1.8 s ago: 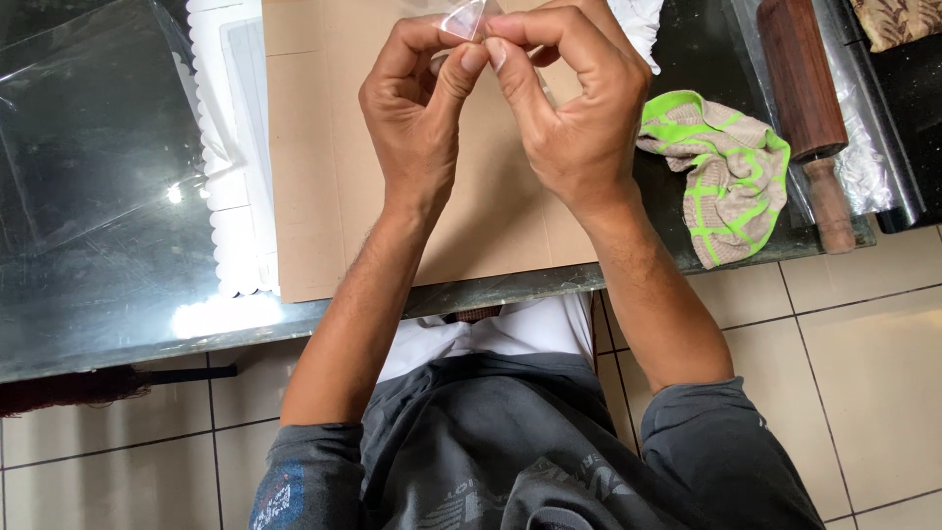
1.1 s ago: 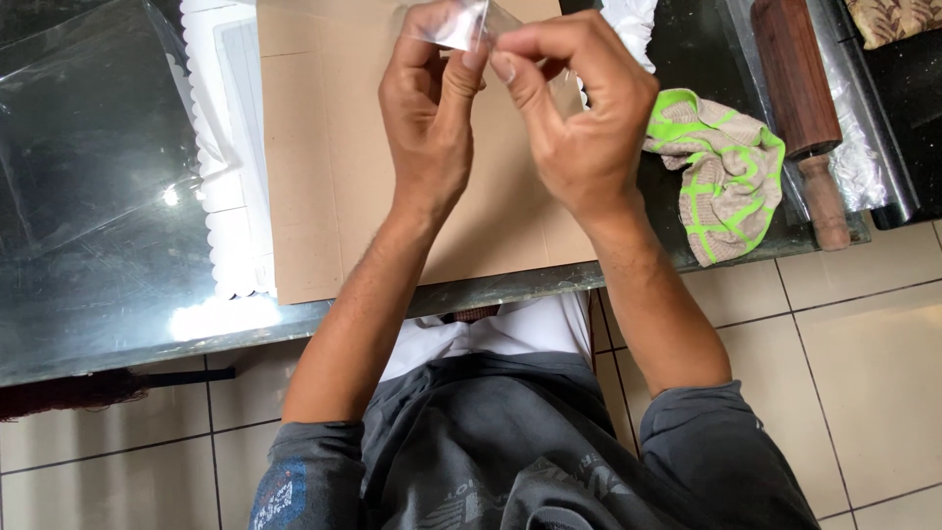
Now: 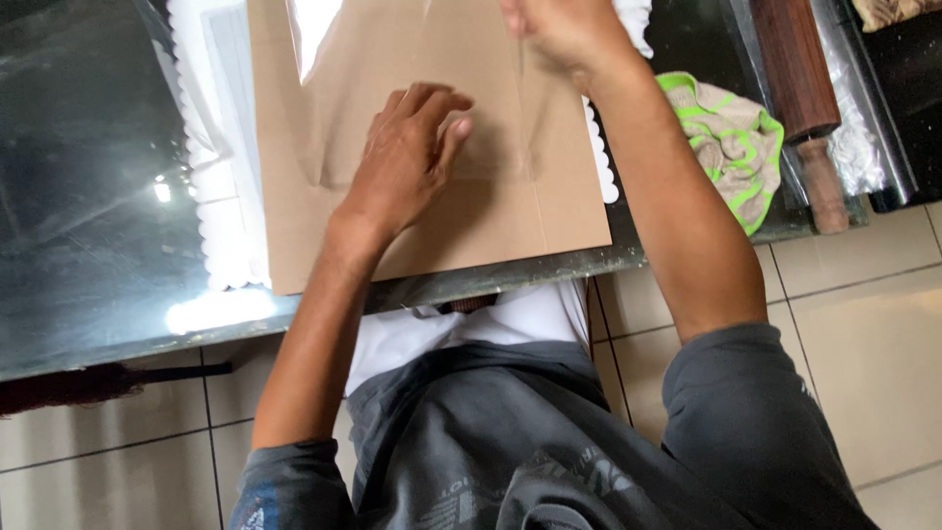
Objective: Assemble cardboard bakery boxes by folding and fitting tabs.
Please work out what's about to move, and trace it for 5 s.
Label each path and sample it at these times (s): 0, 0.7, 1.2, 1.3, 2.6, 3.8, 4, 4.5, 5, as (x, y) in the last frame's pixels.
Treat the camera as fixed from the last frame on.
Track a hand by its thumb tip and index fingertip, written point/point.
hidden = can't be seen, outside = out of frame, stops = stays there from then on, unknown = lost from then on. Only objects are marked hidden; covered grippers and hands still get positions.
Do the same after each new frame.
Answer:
clear plastic box lid: (412, 74) (391, 88) (384, 84) (386, 84) (394, 85) (400, 92) (399, 95) (391, 101) (423, 98)
left hand: (469, 121)/(463, 106) (485, 164)/(481, 161) (494, 129)/(486, 134) (493, 130)/(487, 136) (509, 151)/(491, 162) (495, 177)/(488, 180) (497, 178)/(490, 180) (494, 171)/(487, 175) (516, 82)/(524, 35)
right hand: outside (518, 111)/(527, 146) (518, 145)/(519, 153) (519, 144)/(519, 155) (516, 132)/(531, 147) (523, 169)/(527, 172) (519, 172)/(526, 174) (517, 159)/(528, 157) (551, 93)/(553, 89)

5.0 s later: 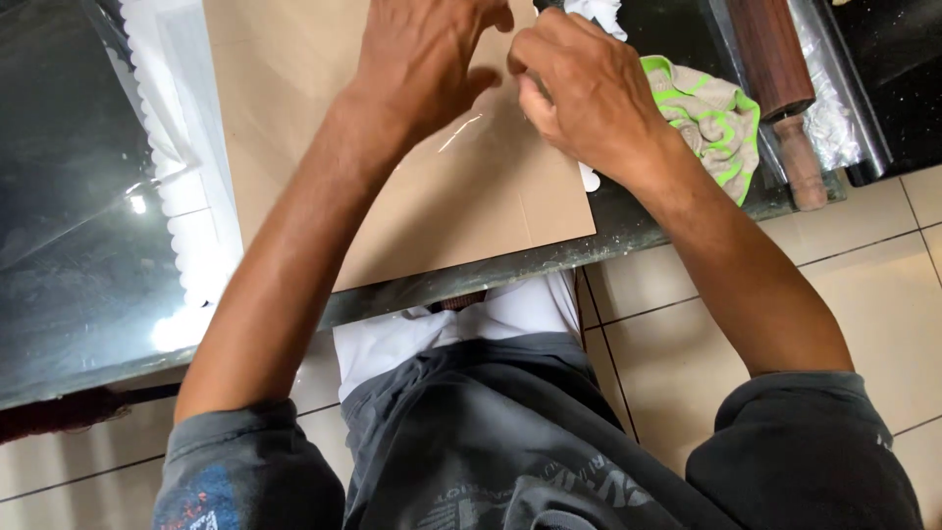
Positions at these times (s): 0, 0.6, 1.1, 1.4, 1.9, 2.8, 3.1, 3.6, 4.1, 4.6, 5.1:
clear plastic box lid: (397, 88) (409, 84) (397, 101) (383, 35) (399, 46) (395, 58) (408, 59) (410, 62) (430, 57) (410, 65) (372, 60)
left hand: (494, 67)/(499, 17) (518, 32)/(517, 31) (503, 79)/(489, 34) (487, 123)/(466, 101) (449, 138)/(449, 143) (435, 183)/(433, 171) (440, 182)/(430, 172) (441, 182)/(428, 179) (435, 182)/(429, 178) (440, 188)/(432, 176) (451, 155)/(447, 142)
right hand: (530, 76)/(532, 72) (540, 57)/(538, 23) (524, 55)/(535, 56) (493, 93)/(495, 105) (479, 128)/(487, 137) (468, 175)/(473, 171) (459, 177)/(469, 176) (453, 180)/(464, 181) (458, 175)/(470, 179) (452, 178)/(459, 178) (467, 158)/(474, 154)

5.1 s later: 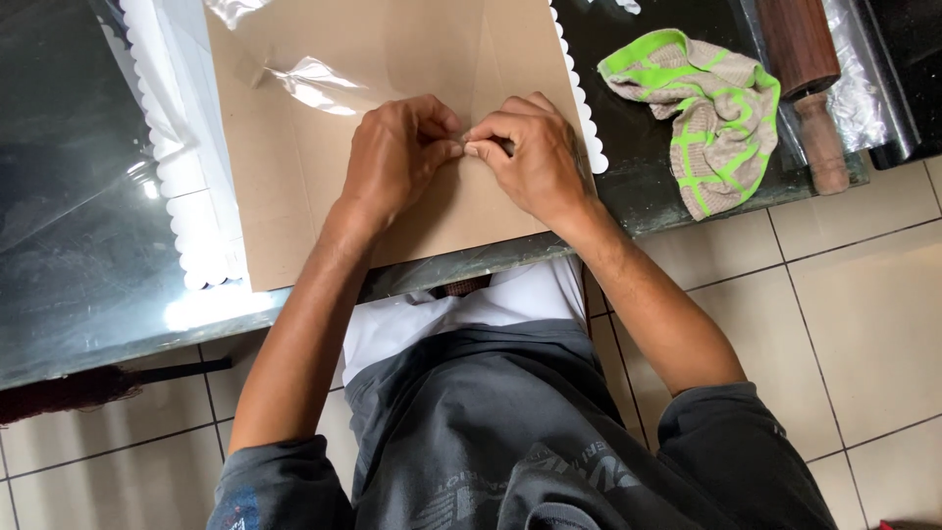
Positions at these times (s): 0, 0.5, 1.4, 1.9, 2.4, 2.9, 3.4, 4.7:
clear plastic box lid: (375, 44) (382, 40) (380, 42) (380, 78) (374, 82) (371, 56) (372, 61) (354, 60)
left hand: (454, 142)/(450, 129) (455, 140)/(458, 137) (459, 126)/(443, 103) (282, 155)/(253, 102) (320, 220)/(283, 158) (331, 146)/(326, 133) (403, 139)/(391, 140) (419, 153)/(390, 143)
right hand: (470, 145)/(477, 141) (482, 147)/(491, 142) (476, 135)/(485, 123) (536, 89)/(536, 51) (494, 166)/(494, 120) (413, 175)/(418, 167) (433, 145)/(446, 136) (462, 142)/(472, 133)

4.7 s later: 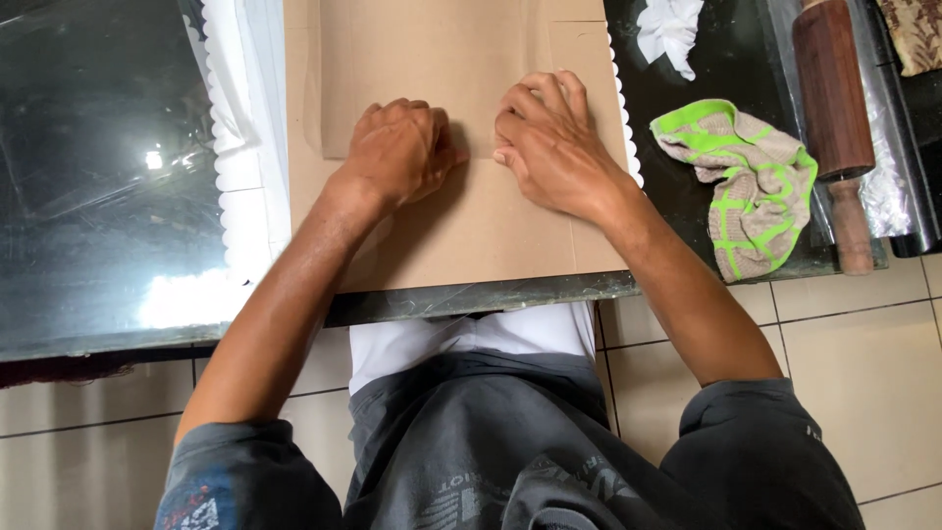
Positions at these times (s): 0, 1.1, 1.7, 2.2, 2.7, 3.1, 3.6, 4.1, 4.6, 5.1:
clear plastic box lid: (419, 66) (25, 125) (23, 78) stops
brown cardboard box blank: (453, 115) (453, 115) (433, 86) (555, 49) (506, 70) (460, 57) (462, 132) (477, 127) (455, 112) (427, 119)
left hand: (459, 162)/(432, 149) outside (100, 175)/(100, 137) (238, 78)/(217, 18) (352, 92)/(361, 84) (224, 16)/outside (312, 130)/(270, 73) (364, 70)/(330, 30) (434, 125)/(388, 69) (430, 120)/(405, 64)
right hand: (502, 156)/(513, 149) (505, 294)/(498, 232) (579, 215)/(543, 203) (847, 38)/(850, 24) (685, 116)/(692, 90) (734, 22)/(745, 1) (604, 97)/(593, 53) (571, 42)/(547, 2) (469, 102)/(496, 50) (675, 172)/(655, 116)

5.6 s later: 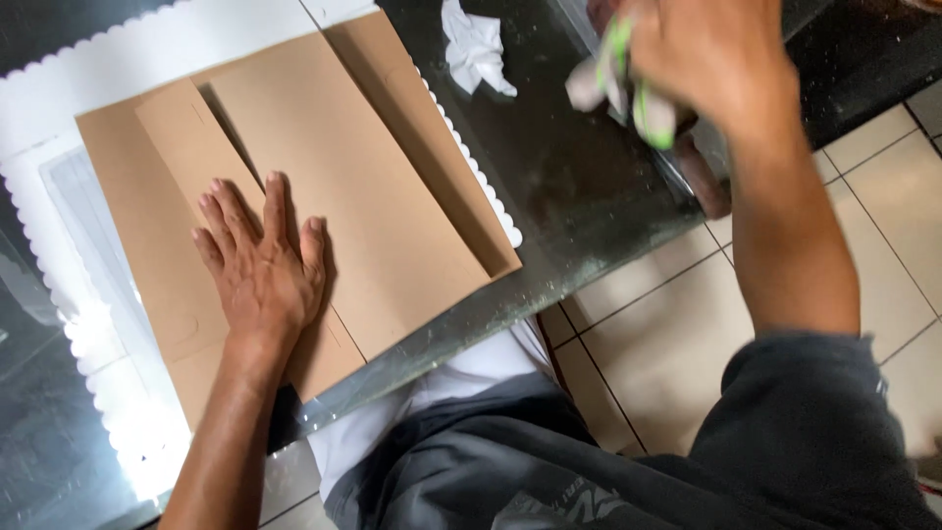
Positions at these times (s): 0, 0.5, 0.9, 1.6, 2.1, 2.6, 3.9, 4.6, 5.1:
brown cardboard box blank: (309, 206) (315, 214) (325, 203) (353, 205) (377, 212) (363, 211) (357, 206) (364, 212) (353, 211)
green and beige cloth: (621, 81) outside (516, 25) stops
left hand: (313, 223)/(271, 175) (317, 233)/(271, 185) (312, 213)/(264, 171) (172, 232)/(141, 166) (299, 189)/(236, 58) (353, 222)/(337, 167) unknown
right hand: (646, 16)/(644, 17) outside (347, 194)/(336, 124) (470, 110)/(430, 61) (345, 125)/(324, 50) (343, 121)/(315, 73) (312, 195)/(296, 127) (356, 150)/(321, 112) (420, 74)/(442, 60)

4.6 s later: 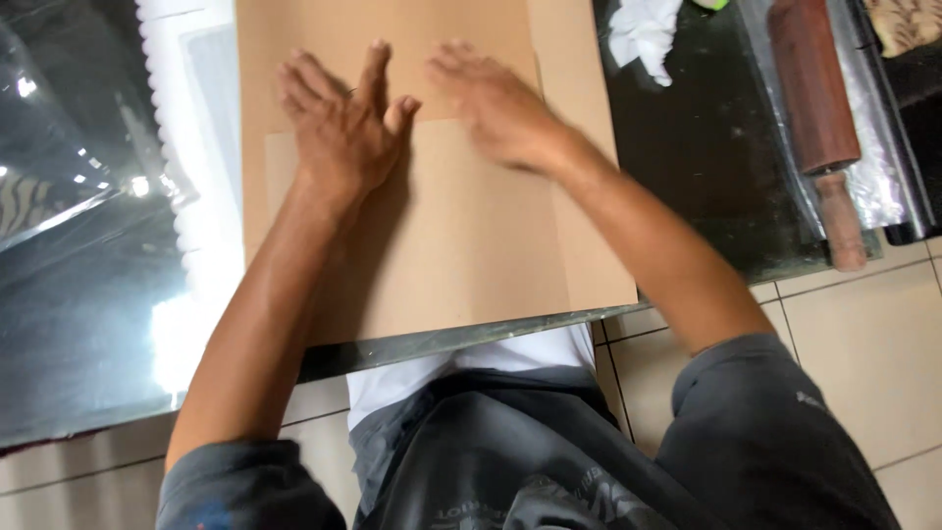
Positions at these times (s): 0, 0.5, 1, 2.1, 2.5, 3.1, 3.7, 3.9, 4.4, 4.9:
brown cardboard box blank: (449, 162) (433, 158) (434, 158) (442, 152) (444, 152) (451, 151) (453, 163) (454, 161) (459, 159) (429, 151)
left hand: (413, 98)/(373, 40) (430, 120)/(377, 40) (416, 115)/(361, 37) (413, 278)/(426, 235) (373, 216)/(374, 189) (395, 218)/(415, 207) (351, 314)/(332, 222) (338, 269)/(331, 228) (369, 230)/(358, 157) (450, 250)/(458, 197)
right hand: (462, 95)/(439, 46) (542, 37)/(567, 29) (569, 112)/(539, 45) (525, 262)/(496, 222) (518, 198)/(522, 177) (475, 248)/(446, 206) (459, 265)/(434, 221) (462, 265)/(436, 226) (457, 269)/(434, 228) (596, 289)/(581, 227)

